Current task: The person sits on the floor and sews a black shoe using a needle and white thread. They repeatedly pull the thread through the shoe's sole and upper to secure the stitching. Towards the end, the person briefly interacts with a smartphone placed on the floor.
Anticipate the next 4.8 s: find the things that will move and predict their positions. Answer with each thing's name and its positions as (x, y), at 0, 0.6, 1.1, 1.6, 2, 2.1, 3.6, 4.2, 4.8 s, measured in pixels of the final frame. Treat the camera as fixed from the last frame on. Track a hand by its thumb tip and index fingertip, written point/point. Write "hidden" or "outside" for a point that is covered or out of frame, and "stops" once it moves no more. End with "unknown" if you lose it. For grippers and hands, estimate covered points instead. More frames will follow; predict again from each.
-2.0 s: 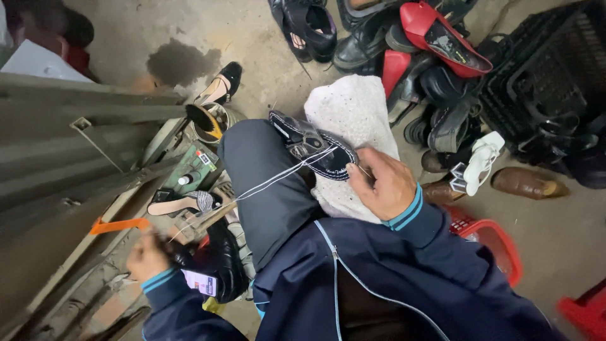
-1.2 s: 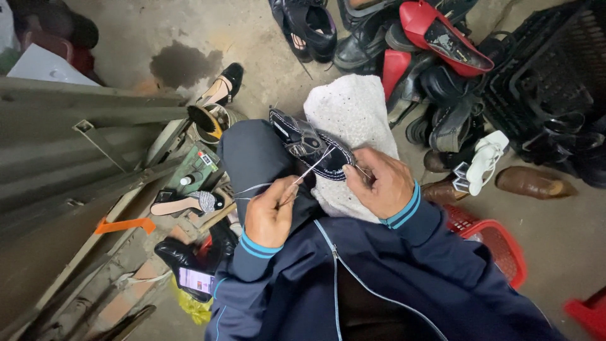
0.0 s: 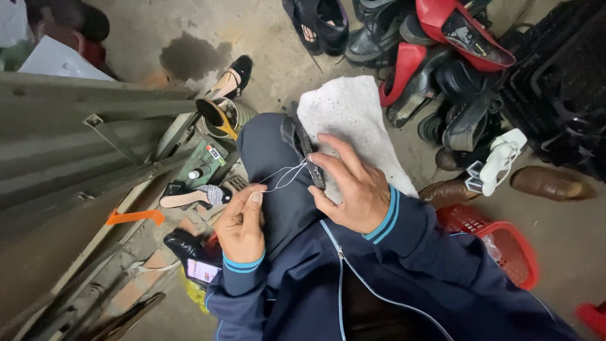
black sandal with white stitching: (305, 150) (294, 145) (291, 146) (292, 146) (292, 146) (292, 146) (294, 154) stops
wooden-handled sewing awl: (239, 216) (250, 227) hidden hidden hidden hidden (221, 219) hidden hidden
white thread: (284, 176) (282, 179) (291, 180) (287, 180) (277, 191) (278, 192) (273, 179) (263, 186) (265, 188)
left hand: (254, 193)/(262, 185) (271, 201)/(277, 194) (271, 182)/(279, 174) (262, 182)/(269, 174) (249, 213)/(257, 205) (248, 216)/(256, 207) (229, 214)/(224, 205) (288, 193)/(298, 181) (297, 194)/(308, 179)
right hand: (315, 184)/(310, 159) (290, 187)/(287, 188) (306, 188)/(304, 189) (306, 195)/(300, 196) (301, 194)/(294, 192) (300, 195)/(293, 192) (317, 188)/(317, 165) (379, 153)/(386, 134) (311, 203)/(317, 168)

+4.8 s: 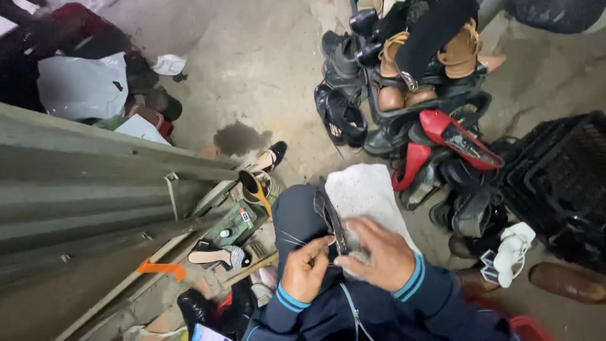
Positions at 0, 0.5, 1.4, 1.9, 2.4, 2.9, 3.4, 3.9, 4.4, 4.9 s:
black sandal with white stitching: (329, 216) (335, 214) (368, 215) (367, 213) (366, 214) (364, 216) (341, 215) (341, 218) (332, 219) (334, 216)
wooden-handled sewing awl: hidden hidden (308, 224) (389, 233) (391, 231) (381, 234) (332, 228) (324, 221) stops
white thread: (298, 242) (297, 238) (337, 218) stops
left hand: (324, 251)/(334, 240) (332, 249)/(344, 239) (306, 248)/(304, 222) (383, 247)/(394, 228) (386, 245)/(397, 226) (372, 247)/(387, 229) (322, 241)/(344, 225) (323, 229)/(331, 221) (322, 227)/(322, 223) (325, 221)/(322, 225)
right hand: (338, 258)/(345, 228) (344, 256)/(366, 261) (400, 234)/(404, 247) (403, 233)/(396, 225) (403, 233)/(396, 225) (392, 237)/(397, 229) (345, 238)/(363, 244) (337, 240)/(356, 232) (353, 233)/(355, 232) (354, 220)/(342, 206)

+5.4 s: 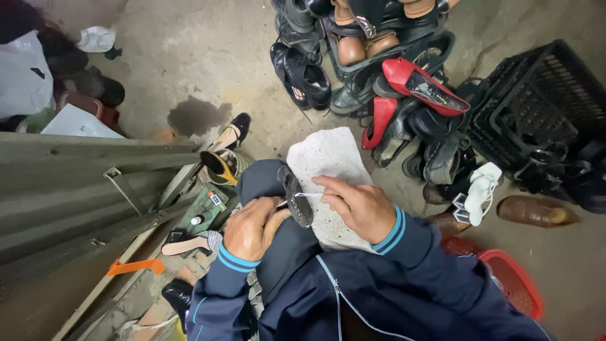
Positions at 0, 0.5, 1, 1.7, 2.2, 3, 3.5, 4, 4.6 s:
wooden-handled sewing awl: (278, 206) (250, 224) (253, 215) (273, 219) (275, 220) (274, 209) (162, 304) (176, 287) hidden
white thread: (309, 194) (274, 204) (334, 192) (280, 204) (278, 201) (283, 193) (249, 223) (280, 213) (290, 202)
left hand: (291, 210)/(281, 210) (264, 225)/(244, 243) (263, 216)/(254, 234) (281, 214)/(286, 216) (278, 225)/(275, 250) (283, 200)/(283, 199) (157, 287)/(170, 290) (187, 275)/(179, 272) (289, 213)/(293, 201)
right hand: (329, 195)/(317, 176) (330, 211)/(318, 205) (416, 190)/(433, 212) (293, 221)/(292, 181) (308, 209)/(309, 187) (315, 200)/(308, 181) (335, 180)/(346, 190) (320, 192)/(320, 166) (330, 195)/(342, 212)

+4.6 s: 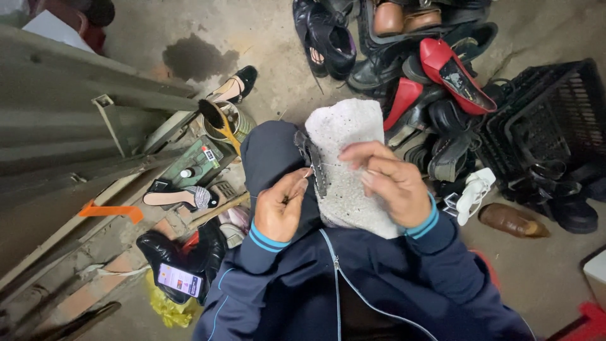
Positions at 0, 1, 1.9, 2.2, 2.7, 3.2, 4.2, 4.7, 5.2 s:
black sandal with white stitching: (313, 162) (327, 158) (356, 162) (357, 161) (356, 163) (337, 163) (325, 173) (332, 172) (334, 171)
wooden-handled sewing awl: hidden (326, 194) (366, 168) (370, 168) (366, 169) (331, 160) (304, 173) (311, 172) (272, 180)
white thread: (309, 173) (271, 193) (300, 177) (300, 177) (300, 177) (300, 177) (300, 177) (331, 170) (314, 173)
left hand: (302, 185)/(310, 173) (339, 177)/(346, 165) (364, 186)/(373, 166) (364, 183)/(375, 169) (359, 184)/(373, 170) (316, 170)/(339, 162) (296, 177)/(306, 175) (318, 175)/(313, 176) (299, 188)/(267, 194)
right hand: (363, 174)/(369, 195) (344, 185)/(368, 200) (384, 161)/(381, 159) (385, 165)/(382, 159) (382, 168)/(384, 162) (343, 175)/(353, 174) (363, 161)/(362, 147) (358, 176)/(346, 173) (345, 175)/(337, 150)

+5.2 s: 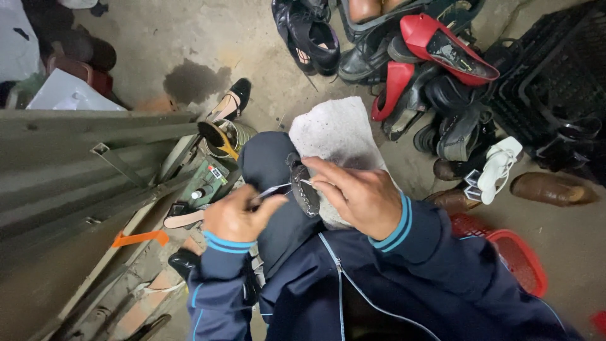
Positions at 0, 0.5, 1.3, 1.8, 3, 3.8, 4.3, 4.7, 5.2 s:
black sandal with white stitching: (303, 185) (295, 188) (309, 178) (312, 179) (312, 182) (312, 182) (320, 175) (347, 177) (343, 172)
wooden-handled sewing awl: (258, 197) (269, 202) (297, 202) (299, 188) (243, 221) (293, 205) (310, 203) (304, 196) (339, 176)
white thread: (301, 182) (290, 189) (304, 178) (311, 170) (303, 180) (315, 180) (265, 203) (287, 187) (287, 187)
left hand: (284, 201)/(255, 211) (265, 201)/(277, 214) (302, 206)/(303, 215) (303, 184)/(298, 185) (248, 208)/(239, 192) (298, 196)/(308, 185) (313, 189)/(322, 178) (300, 201)/(309, 185) (338, 195)/(341, 166)
right hand: (321, 184)/(307, 161) (349, 201)/(331, 214) (314, 198)/(328, 191) (323, 192)/(338, 190) (351, 182)/(366, 179) (319, 215)/(322, 166) (325, 203)/(356, 209) (375, 179)/(385, 183) (368, 168)/(368, 153)

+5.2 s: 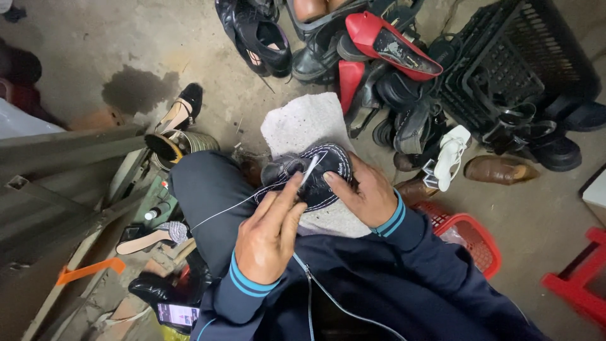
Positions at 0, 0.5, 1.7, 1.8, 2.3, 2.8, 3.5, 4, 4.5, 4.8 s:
black sandal with white stitching: (305, 177) (306, 175) (283, 183) (283, 182) (282, 193) (292, 188) (306, 178) stops
wooden-handled sewing awl: (302, 181) (309, 175) (266, 181) (269, 178) (268, 184) (267, 190) (281, 170) stops
white thread: (248, 199) (248, 199) (248, 199) (248, 199) (248, 199) (231, 201) (257, 178) (255, 184) (253, 185) (251, 187)
left hand: (299, 207)/(298, 176) (308, 192)/(318, 173) (253, 195)/(275, 179) (259, 192)/(279, 178) (262, 203)/(263, 179) (263, 202)/(263, 197) (151, 278)/(153, 267) (183, 295)/(169, 305) (182, 296)/(168, 308) (181, 295)/(165, 323)
right hand: (328, 174)/(327, 157) (326, 169)/(326, 154) (285, 189)/(301, 182) (285, 190)/(299, 181) (326, 188)/(319, 165) (312, 185)/(305, 174) (370, 132)/(369, 127) (357, 146)/(357, 139) (357, 149)/(357, 143) (353, 150)/(355, 144)

